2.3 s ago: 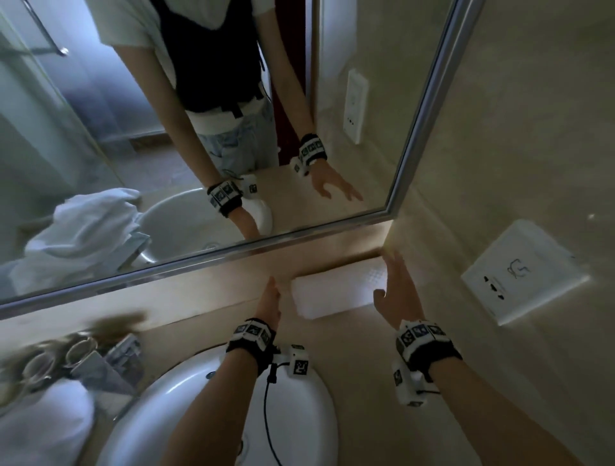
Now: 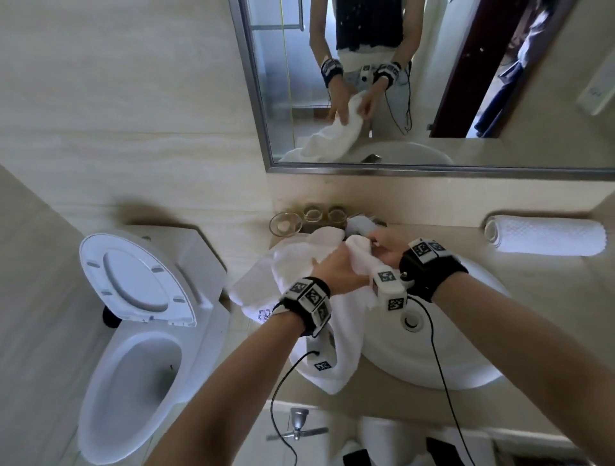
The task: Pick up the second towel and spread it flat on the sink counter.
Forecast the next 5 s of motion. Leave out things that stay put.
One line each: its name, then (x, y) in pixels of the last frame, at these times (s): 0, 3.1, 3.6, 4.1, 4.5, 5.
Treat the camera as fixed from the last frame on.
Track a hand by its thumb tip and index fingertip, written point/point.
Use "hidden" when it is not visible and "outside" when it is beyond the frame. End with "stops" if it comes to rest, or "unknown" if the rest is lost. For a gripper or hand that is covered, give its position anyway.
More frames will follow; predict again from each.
white towel with red flower logo: (338, 322) (447, 352) (448, 336) (442, 329) (439, 322) (430, 314)
left hand: (383, 274)/(359, 246) (285, 358)/(279, 351) (332, 271)/(321, 268) (341, 260)/(338, 267) (345, 266)/(343, 272) (347, 272)/(339, 277)

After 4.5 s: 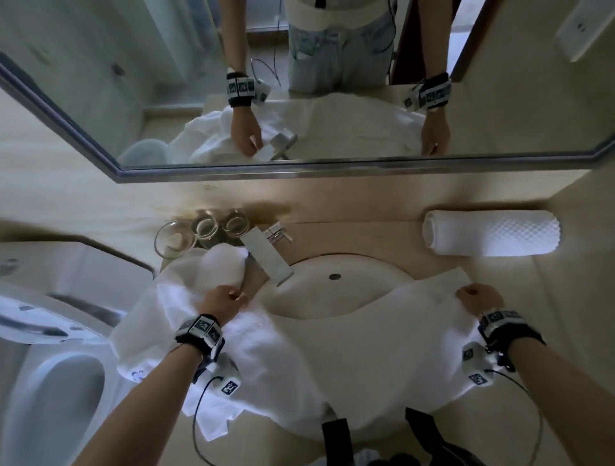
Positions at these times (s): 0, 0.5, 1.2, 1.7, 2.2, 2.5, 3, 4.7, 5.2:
white towel with red flower logo: (354, 360) (346, 349) (342, 349) (340, 345) (356, 321) (364, 321) (372, 322) (467, 355) hidden
left hand: (245, 297)/(242, 306) (248, 304)/(240, 310) (239, 304)/(237, 308) (227, 295)/(226, 310) (210, 295)/(208, 302) (229, 289)/(224, 293) (246, 294)/(251, 289) (238, 374)/(246, 373) unknown
right hand: (459, 292)/(462, 296) (443, 268)/(447, 269) (439, 269)/(446, 267) (457, 259)/(460, 261) (530, 286)/(528, 293) (510, 273)/(512, 275) (497, 289)/(500, 291) unknown

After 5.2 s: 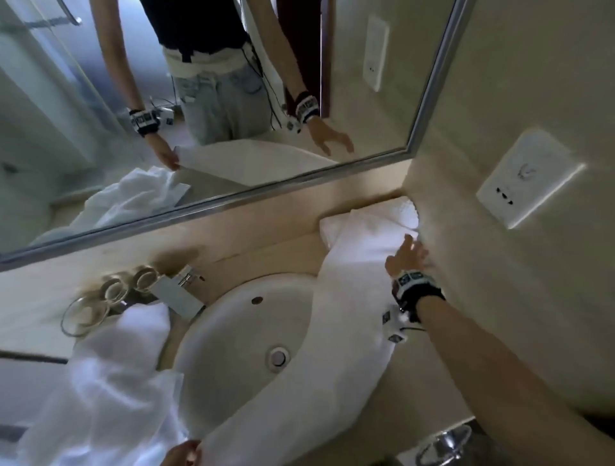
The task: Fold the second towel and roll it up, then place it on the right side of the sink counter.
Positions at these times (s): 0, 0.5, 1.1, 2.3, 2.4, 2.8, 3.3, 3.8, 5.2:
white towel with red flower logo: hidden hidden (322, 402) (327, 417) (328, 420) (328, 414) (335, 403) (339, 402) (349, 393)

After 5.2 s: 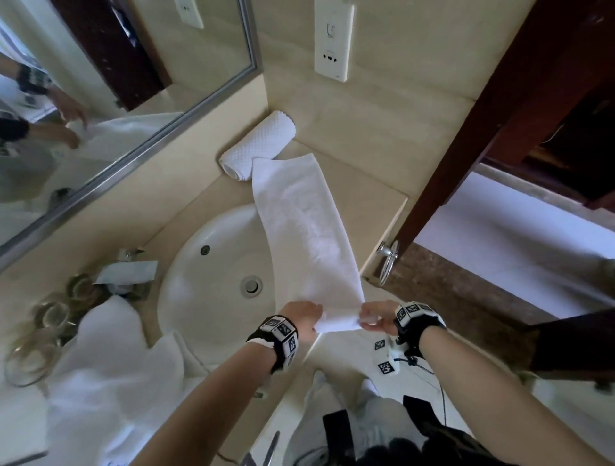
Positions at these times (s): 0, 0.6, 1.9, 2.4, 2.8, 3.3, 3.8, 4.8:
white towel with red flower logo: (309, 248) (305, 246) (305, 240) (304, 235) (302, 228) (301, 222) (303, 220) (311, 215)
left hand: (313, 327)/(317, 312) (333, 311)/(332, 320) (304, 295)/(303, 285) (300, 301)/(305, 287) (306, 270)/(304, 274) (296, 288)/(300, 267) (301, 253)/(304, 249) (320, 251)/(318, 233)
right hand: (361, 317)/(361, 311) (339, 322)/(328, 310) (329, 295)/(328, 285) (325, 276)/(319, 264) (337, 286)/(325, 272) (321, 255)/(315, 252) (344, 280)/(327, 246) (333, 189)/(329, 194)

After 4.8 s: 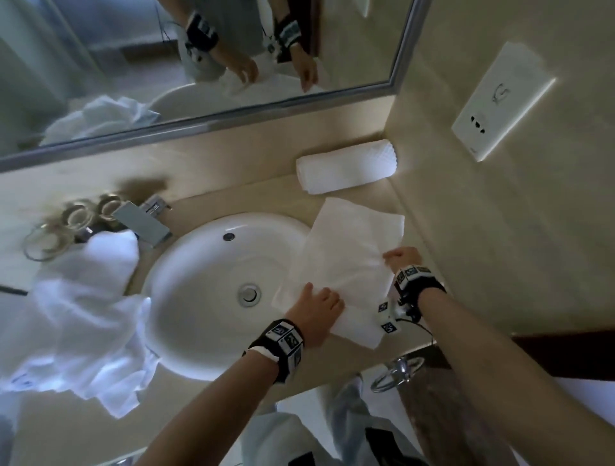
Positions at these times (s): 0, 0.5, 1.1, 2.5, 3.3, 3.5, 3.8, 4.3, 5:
white towel with red flower logo: (344, 274) (389, 270) (382, 264) (380, 243) (376, 250) (378, 249) (377, 249) (377, 243) (386, 228)
left hand: (322, 323)/(335, 300) (388, 320)/(390, 301) (367, 307)/(384, 293) (374, 265)/(375, 253) (375, 284)/(381, 250) (380, 268)/(378, 251) (386, 255)/(380, 249) (365, 264)/(375, 243) (381, 250)/(383, 225)
right hand: (388, 261)/(382, 262) (425, 255)/(433, 243) (397, 308)/(394, 289) (404, 268)/(396, 246) (401, 270)/(395, 257) (397, 257)/(389, 249) (406, 289)/(394, 241) (397, 262)/(400, 222) (380, 253)/(403, 222)

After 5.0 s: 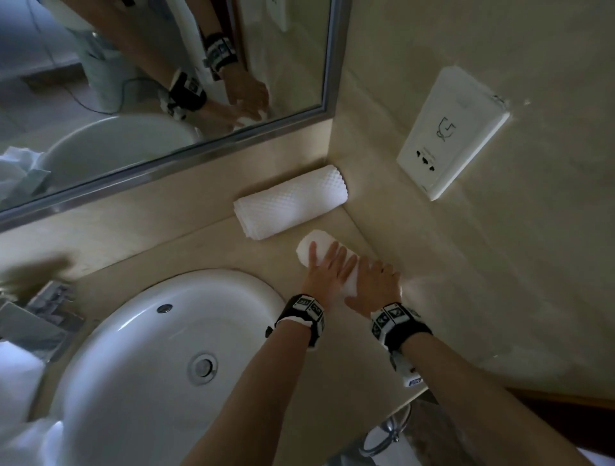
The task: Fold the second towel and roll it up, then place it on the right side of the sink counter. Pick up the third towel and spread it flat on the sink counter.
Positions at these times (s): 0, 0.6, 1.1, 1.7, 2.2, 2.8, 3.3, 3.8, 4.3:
white towel with red flower logo: (346, 267) (363, 248) (355, 252) stops
white towel with blue flower logo: (21, 413) (21, 413) (21, 413) (29, 456) (19, 422) (13, 438) (1, 395) outside outside
left hand: (345, 295)/(343, 264) (354, 253)/(357, 253) (317, 262)/(329, 229) outside outside outside outside unknown
right hand: (344, 299)/(363, 258) (349, 266)/(361, 242) (360, 267)/(374, 231) (95, 359)/(92, 348) outside outside outside (127, 383)/(135, 379) (214, 292)/(236, 271)

